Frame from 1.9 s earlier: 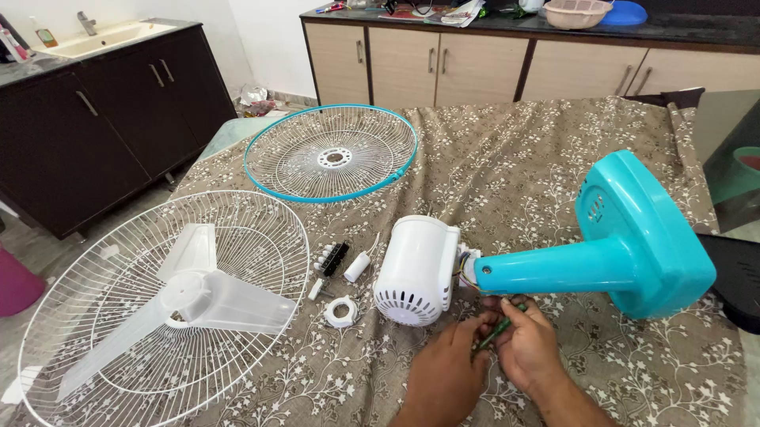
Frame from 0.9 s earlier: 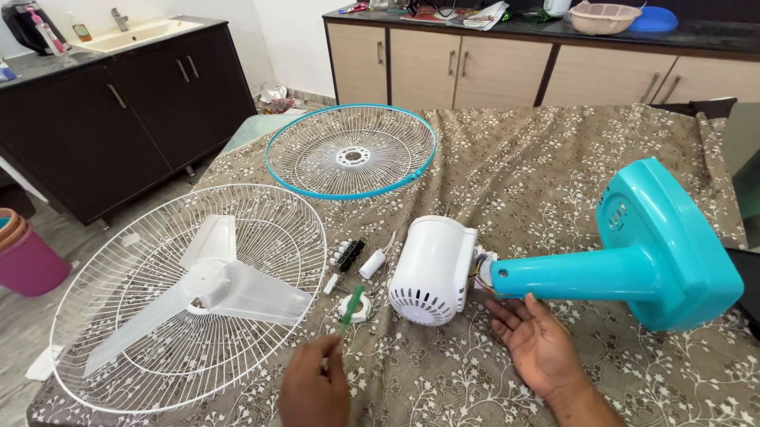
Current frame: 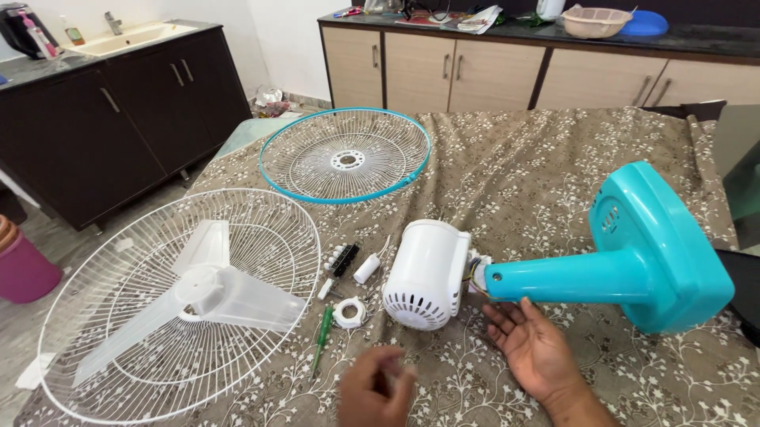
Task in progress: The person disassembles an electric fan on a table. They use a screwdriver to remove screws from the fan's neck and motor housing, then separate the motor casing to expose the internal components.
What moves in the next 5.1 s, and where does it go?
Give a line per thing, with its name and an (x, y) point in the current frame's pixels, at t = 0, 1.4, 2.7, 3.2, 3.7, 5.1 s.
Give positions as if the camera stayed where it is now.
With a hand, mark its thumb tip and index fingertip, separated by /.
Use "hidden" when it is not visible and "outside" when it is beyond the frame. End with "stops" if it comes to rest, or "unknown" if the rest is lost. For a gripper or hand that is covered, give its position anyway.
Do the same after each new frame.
left hand: (408, 374)/(400, 357) (500, 310)/(502, 293) (503, 307)/(507, 295) (468, 311)/(485, 301) (462, 318)/(490, 310) (515, 339)/(505, 329)
right hand: (527, 298)/(507, 294) (507, 290)/(508, 271) (500, 288)/(505, 272) (366, 390)/(351, 368) (352, 378)/(321, 363) (378, 351)/(375, 342)

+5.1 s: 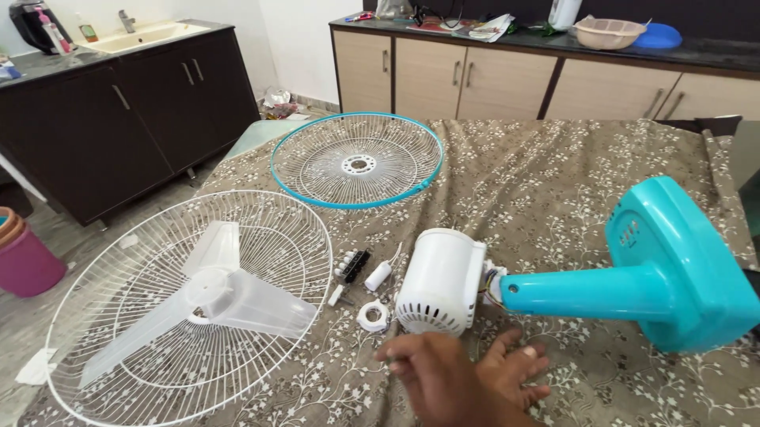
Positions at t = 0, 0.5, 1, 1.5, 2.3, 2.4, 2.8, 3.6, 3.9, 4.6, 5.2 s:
green-handled screwdriver: hidden (566, 318) (574, 281) (539, 249) (538, 255) (538, 256) (532, 257) (528, 261) stops
left hand: (526, 353)/(515, 342) (521, 322)/(513, 297) (517, 316)/(515, 297) (520, 316)/(521, 299) (520, 314)/(520, 297) (520, 315)/(520, 298) (518, 313)/(520, 300) (516, 316)/(511, 297) (519, 317)/(510, 296) (524, 322)/(509, 297) (525, 322)/(511, 298)
right hand: (393, 364)/(390, 354) (594, 289)/(583, 284) (550, 291)/(545, 294) (525, 262)/(561, 212) (526, 265)/(558, 222) (526, 266)/(556, 223) (521, 269)/(554, 225) (517, 272)/(540, 234) (517, 269)/(528, 235) (524, 256)/(528, 234) (521, 262)/(531, 239)

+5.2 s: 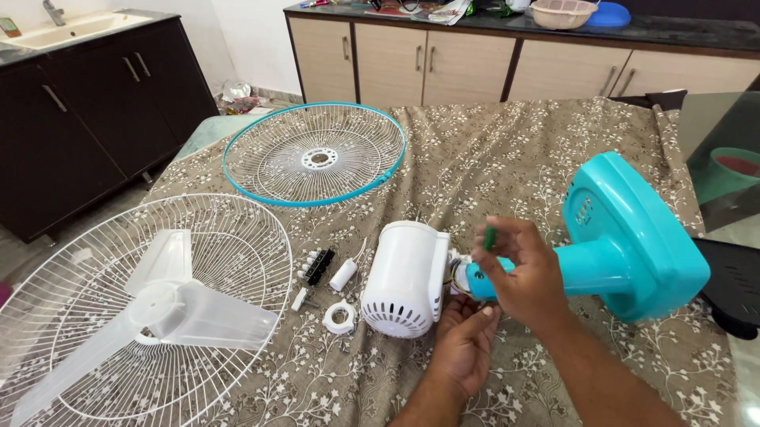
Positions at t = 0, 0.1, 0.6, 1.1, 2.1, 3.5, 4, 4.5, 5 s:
green-handled screwdriver: (487, 247) (488, 251) (494, 247) (541, 284) (499, 275) (539, 340) (537, 344) (500, 342) (496, 341)
metal bolt: hidden hidden hidden hidden (478, 270) (515, 318) (447, 327) (382, 336) (318, 344)
left hand: (489, 310)/(476, 286) (490, 311)/(476, 284) (488, 309)/(476, 284) (490, 307)/(477, 285) (452, 285)/(482, 277) (506, 314)/(513, 314) (499, 338)/(493, 343) (306, 337)/(302, 339) (312, 361)/(312, 335)
right hand: (480, 251)/(489, 226) (483, 248)/(496, 227) (497, 246)/(502, 225) (517, 279)/(521, 272) (481, 281)/(482, 264) (522, 319)/(526, 315) (514, 322)/(521, 323) (481, 334)/(494, 339) (478, 334)/(492, 339)

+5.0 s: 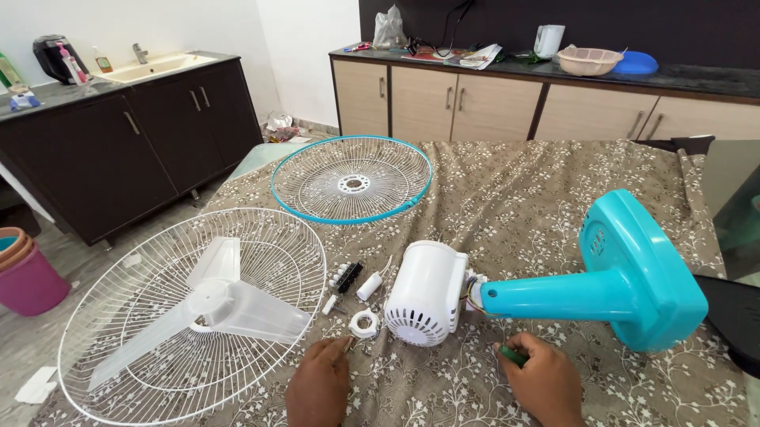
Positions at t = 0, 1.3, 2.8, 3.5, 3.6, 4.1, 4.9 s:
green-handled screwdriver: (514, 356) (486, 353) (324, 355) stops
left hand: (345, 358)/(345, 335) (434, 376)/(425, 352) (328, 382)/(312, 382) (496, 369)/(482, 337) (503, 357)/(493, 324) (481, 319)/(498, 317) (470, 312)/(494, 310)
right hand: (498, 350)/(511, 356) (495, 360)/(486, 336) (484, 357)/(499, 363) (502, 343)/(509, 350) (509, 341)/(514, 349) (510, 344)/(514, 353) (547, 297)/(537, 300)

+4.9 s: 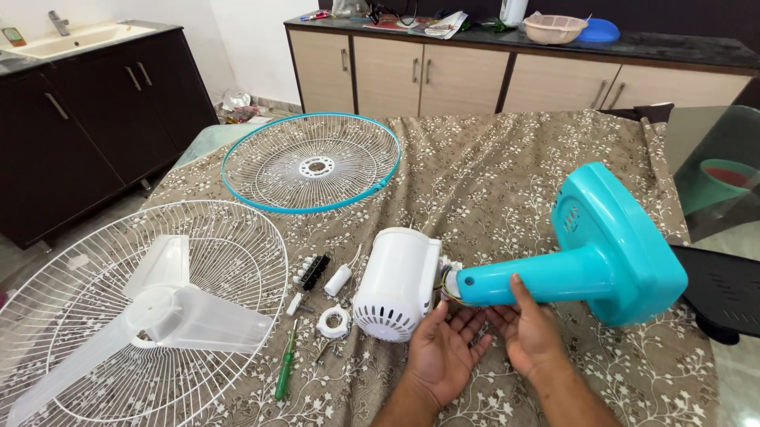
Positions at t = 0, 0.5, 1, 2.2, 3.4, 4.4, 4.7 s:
turquoise fan stand: (589, 264) (596, 267) (601, 265) (606, 260) (611, 256) stops
white fan motor housing: (397, 283) (397, 284) (396, 282) (398, 284) (415, 285) stops
left hand: (441, 301)/(465, 296) (441, 302)/(464, 295) (438, 300)/(463, 295) (475, 324)/(475, 294) (502, 350)/(496, 315) (503, 374)/(483, 330) (496, 383)/(476, 358)
right hand: (518, 278)/(509, 281) (522, 285)/(511, 282) (535, 284)/(525, 276) (516, 286)/(530, 277) (503, 299)/(534, 279) (527, 284)/(534, 278) (528, 284)/(537, 277)

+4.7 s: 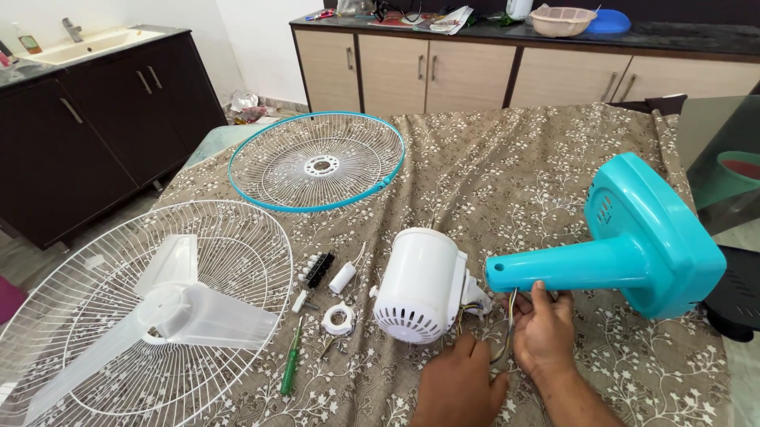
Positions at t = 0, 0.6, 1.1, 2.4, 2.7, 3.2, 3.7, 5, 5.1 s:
turquoise fan stand: (623, 254) (626, 254) (625, 252) (619, 254) (616, 255) (613, 252) (616, 225) (618, 231) (618, 231)
left hand: (505, 383)/(484, 358) (517, 385)/(506, 351) (549, 376)/(533, 321) (489, 398)/(458, 397) (486, 395)/(453, 401) (472, 383)/(453, 383) (429, 345)/(380, 315) (416, 339)/(373, 292) (416, 338)/(375, 290)
right hand: (538, 283)/(546, 276) (528, 288)/(546, 276) (537, 287)/(545, 277) (525, 284)/(541, 273) (537, 283)/(532, 275) (532, 270)/(539, 270) (544, 242)/(544, 237) (477, 380)/(481, 373) (495, 370)/(502, 365)

